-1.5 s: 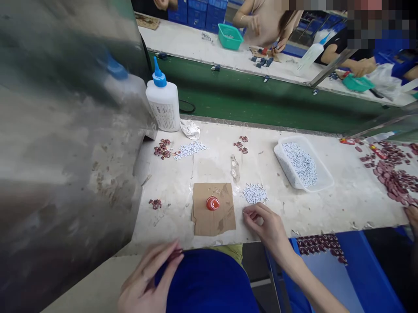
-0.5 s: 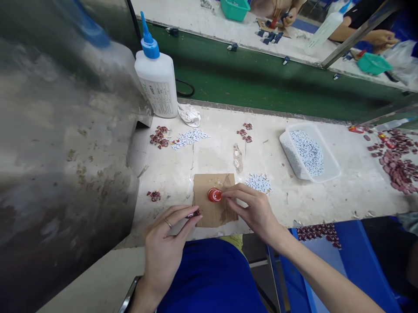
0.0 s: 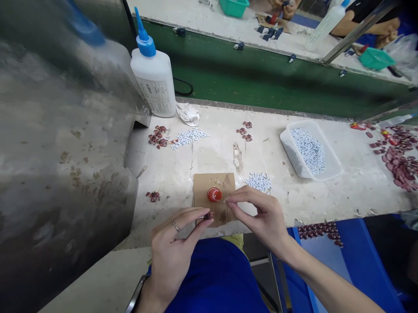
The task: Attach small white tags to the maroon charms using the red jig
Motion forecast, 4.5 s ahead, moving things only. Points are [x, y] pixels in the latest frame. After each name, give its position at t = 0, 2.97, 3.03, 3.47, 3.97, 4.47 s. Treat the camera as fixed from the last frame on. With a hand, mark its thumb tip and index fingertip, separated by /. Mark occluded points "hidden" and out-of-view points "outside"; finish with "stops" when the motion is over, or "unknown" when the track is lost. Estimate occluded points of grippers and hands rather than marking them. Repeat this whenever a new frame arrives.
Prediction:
maroon charm: [206, 217] [157, 206] stops
maroon charm: hidden hidden hidden [191, 234] [196, 222] [205, 223]
small white tag: hidden [234, 195] [233, 196] [222, 196] [220, 194] [219, 214]
right hand: [230, 204]/[225, 204] [239, 197]/[235, 198] [238, 197]/[234, 198] [231, 198]/[225, 199] [228, 198]/[221, 198] [226, 217]/[222, 217]

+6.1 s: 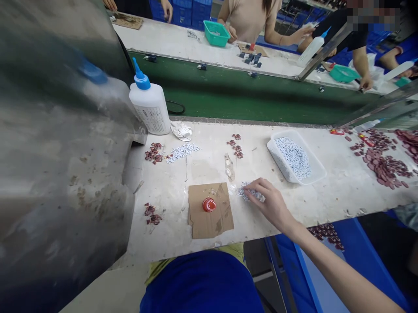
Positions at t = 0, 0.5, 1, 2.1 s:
small white tag: hidden hidden [236, 205] [214, 206]
right hand: [248, 190]/[244, 189] [248, 204]/[240, 203] [246, 208]/[237, 208] [221, 208]/[214, 208]

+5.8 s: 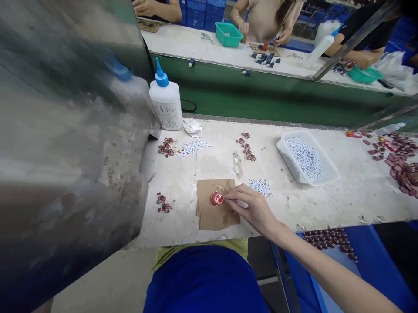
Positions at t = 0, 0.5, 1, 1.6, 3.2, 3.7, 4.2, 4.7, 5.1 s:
maroon charm: hidden hidden [180, 248] [205, 238] [256, 162] stops
maroon charm: hidden hidden hidden hidden hidden hidden hidden [191, 230] [205, 233]
small white tag: [221, 197] [222, 198] [228, 209] [217, 231] hidden hidden hidden hidden hidden
small white tag: hidden hidden hidden hidden hidden [239, 189] [223, 199] [222, 198] [214, 228]
right hand: [229, 199]/[223, 201] [230, 200]/[223, 201] [232, 211]/[230, 212] [223, 234]/[216, 232] [252, 177]/[252, 180] [241, 188]/[239, 190] [230, 201]/[223, 202] [231, 201]/[223, 202] [222, 233]/[216, 232]

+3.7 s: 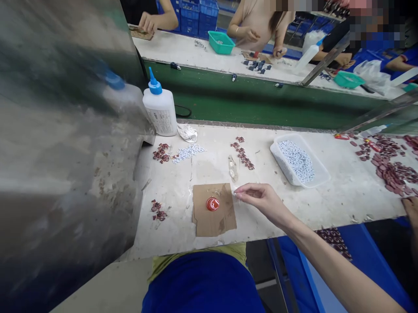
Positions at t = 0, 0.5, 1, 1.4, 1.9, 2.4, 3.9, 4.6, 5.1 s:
maroon charm: hidden hidden [187, 238] [201, 241] [204, 240] [204, 239] [231, 155] stops
small white tag: [234, 194] [218, 204] [217, 204] [210, 235] [211, 234] hidden hidden hidden hidden
right hand: [236, 193]/[234, 194] [225, 206]/[219, 207] [227, 207]/[219, 208] [217, 240]/[211, 240] [219, 238]/[209, 238] [220, 245]/[205, 240] [259, 167]/[256, 164] [244, 193]/[240, 194] [242, 195]/[239, 195]

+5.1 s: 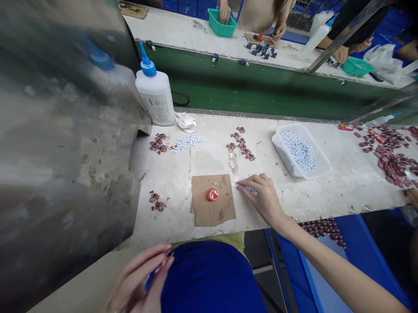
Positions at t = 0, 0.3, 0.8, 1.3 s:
small white tag: [236, 183] [235, 185] [217, 194] [216, 194]
right hand: [241, 186]/[239, 186] [238, 186]/[236, 189] [223, 195]/[218, 197] [223, 196]/[218, 198]

